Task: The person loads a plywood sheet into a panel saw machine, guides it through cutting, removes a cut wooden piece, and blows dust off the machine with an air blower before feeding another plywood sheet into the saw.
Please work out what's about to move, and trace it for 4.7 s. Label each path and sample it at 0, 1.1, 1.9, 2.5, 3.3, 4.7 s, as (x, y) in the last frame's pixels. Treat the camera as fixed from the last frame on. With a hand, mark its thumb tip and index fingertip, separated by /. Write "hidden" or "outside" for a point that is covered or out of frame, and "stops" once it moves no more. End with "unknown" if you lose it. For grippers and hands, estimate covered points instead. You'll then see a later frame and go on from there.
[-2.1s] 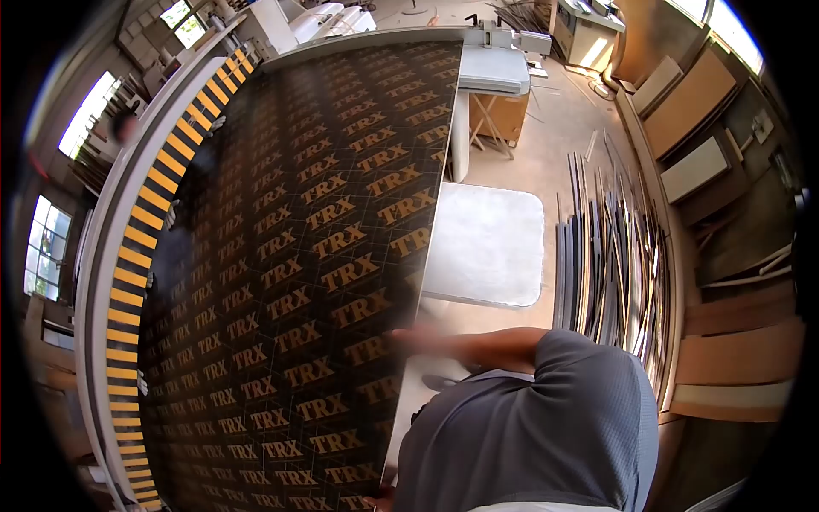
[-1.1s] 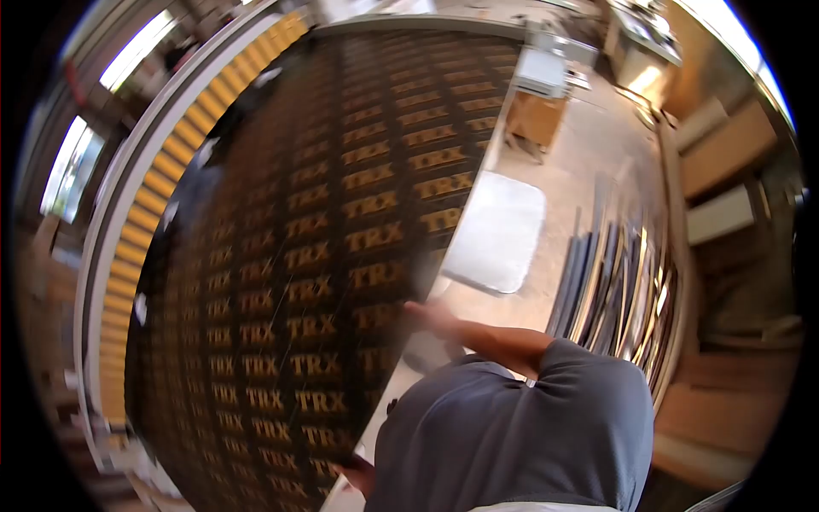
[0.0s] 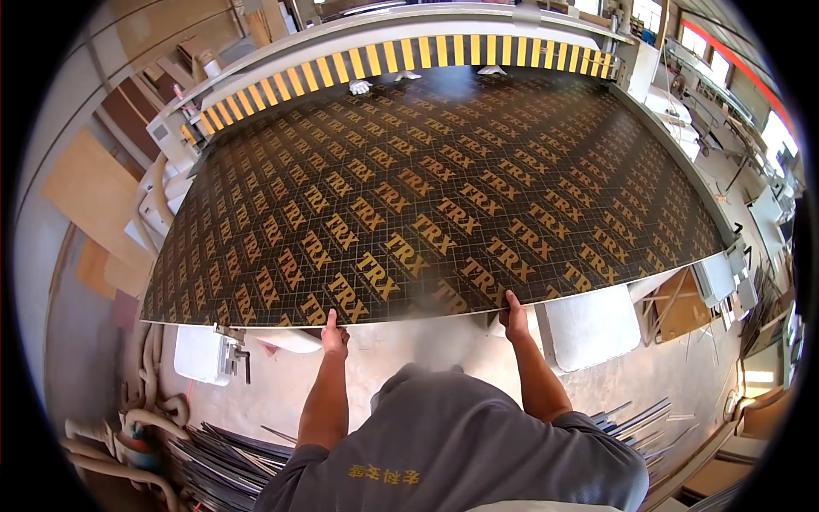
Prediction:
black plywood sheet with gold TRX print: (435, 179) (363, 197) (343, 219) (354, 235) (357, 224) (348, 225)
left hand: (332, 308)/(334, 326) (330, 310)/(339, 326) (331, 310)/(340, 325) (333, 310)/(343, 327) (344, 316)/(356, 329) (278, 292)/(264, 284)

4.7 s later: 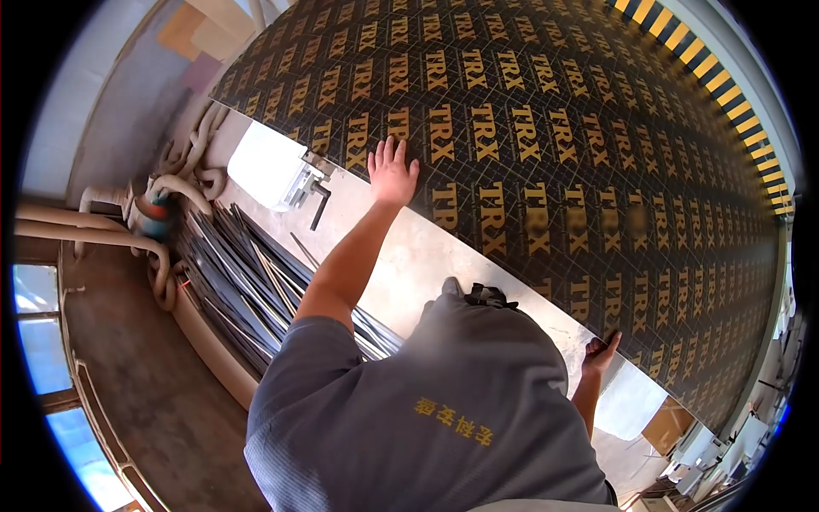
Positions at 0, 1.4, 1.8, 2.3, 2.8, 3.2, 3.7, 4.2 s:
black plywood sheet with gold TRX print: (550, 147) (531, 147) (515, 158) (519, 152) (528, 152) (517, 141) (518, 140) (514, 134)
left hand: (415, 159)/(400, 138) (390, 145)/(373, 127) stops

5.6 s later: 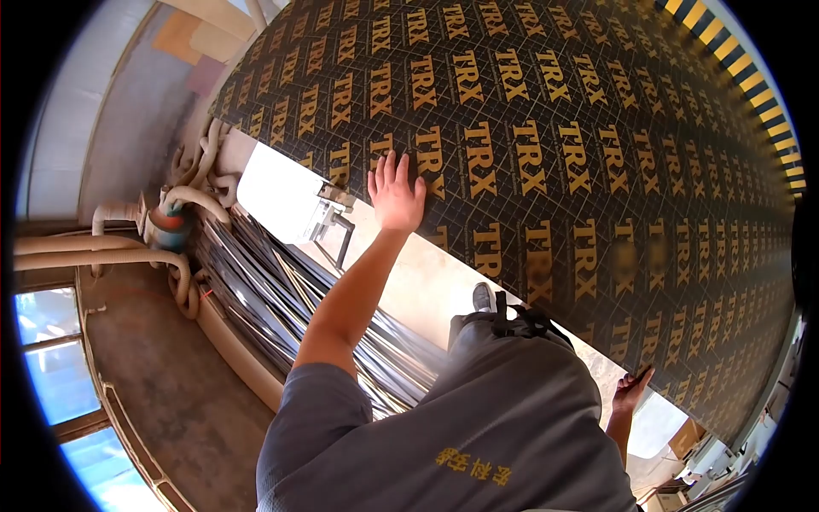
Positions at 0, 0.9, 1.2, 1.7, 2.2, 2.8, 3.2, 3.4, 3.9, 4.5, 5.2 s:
black plywood sheet with gold TRX print: (550, 147) (639, 82) (670, 119) (720, 196) (733, 216) (734, 198) (746, 254) (739, 262) (677, 326) hidden hidden
left hand: (419, 178)/(404, 155) (444, 231)/(455, 226) (438, 223)/(448, 222) (442, 218)/(446, 216) (503, 274)/(495, 279) (551, 269)/(541, 241) (584, 349)/(610, 322) (587, 350)/(609, 323) (585, 336)/(608, 318) outside outside
right hand: (652, 368)/(637, 377) (655, 370)/(650, 359) (651, 365)/(647, 356) (654, 368)/(652, 359) (666, 384)/(669, 379) (667, 357)/(677, 353) (661, 364)/(671, 360) (644, 418)/(660, 417) (514, 511)/outside outside (287, 498)/(286, 496)

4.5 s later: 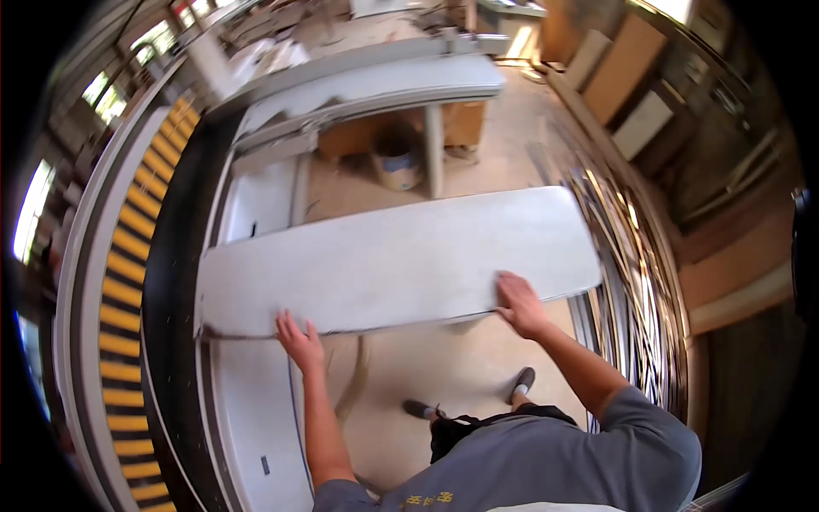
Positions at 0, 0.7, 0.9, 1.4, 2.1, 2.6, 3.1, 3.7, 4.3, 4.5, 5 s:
black plywood sheet with gold TRX print: hidden hidden hidden hidden (162, 224) (162, 224) (164, 222) (165, 220) (159, 225) (156, 232) (155, 260)
left hand: (308, 322)/(286, 311) (561, 181)/(549, 167) (562, 174)/(550, 164) (550, 160)/(536, 152) (458, 155)/(443, 154) (282, 156)/(265, 156) (205, 191)/(192, 197) (177, 171)/(171, 184) (183, 169)/(176, 175) (183, 169)/(176, 174) (210, 153)/(203, 153)
right hand: (499, 310)/(502, 277) (672, 337)/(673, 338) (666, 297)/(665, 302) (619, 169)/(619, 173) (408, 71)/(403, 73) (324, 95)/(320, 90) (275, 108)/(277, 100) stops

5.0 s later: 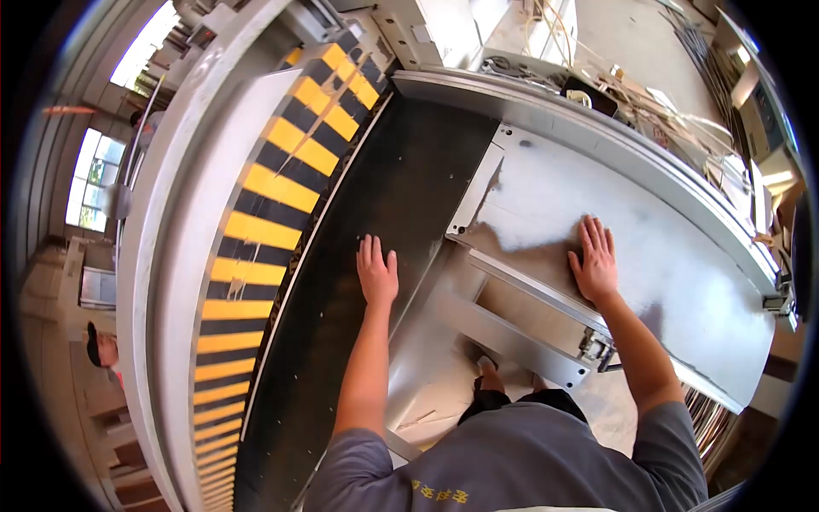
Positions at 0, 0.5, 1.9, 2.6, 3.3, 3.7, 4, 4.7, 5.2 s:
left hand: (391, 252)/(375, 237) (362, 432)/(345, 427) (416, 436)/(411, 426) (412, 440)/(408, 444) (409, 442)/(403, 437) (409, 442)/(404, 437) (409, 443)/(404, 437) (409, 442)/(405, 436) (405, 448)/(400, 442)

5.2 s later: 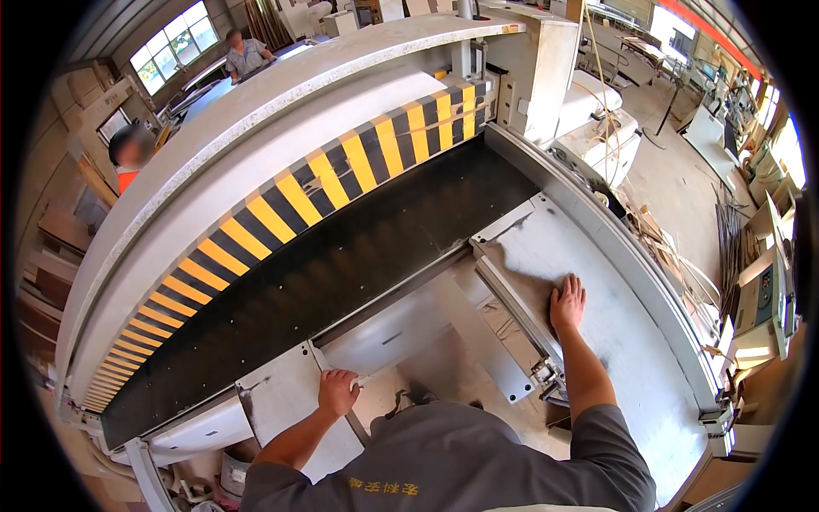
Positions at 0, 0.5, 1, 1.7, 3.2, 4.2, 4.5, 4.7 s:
left hand: (357, 385)/(356, 378) (347, 385)/(345, 377) (344, 385)/(343, 377) (344, 384)/(343, 378) (346, 389)/(340, 390) (341, 385)/(336, 392) (335, 387)/(336, 375) (331, 385)/(330, 372)

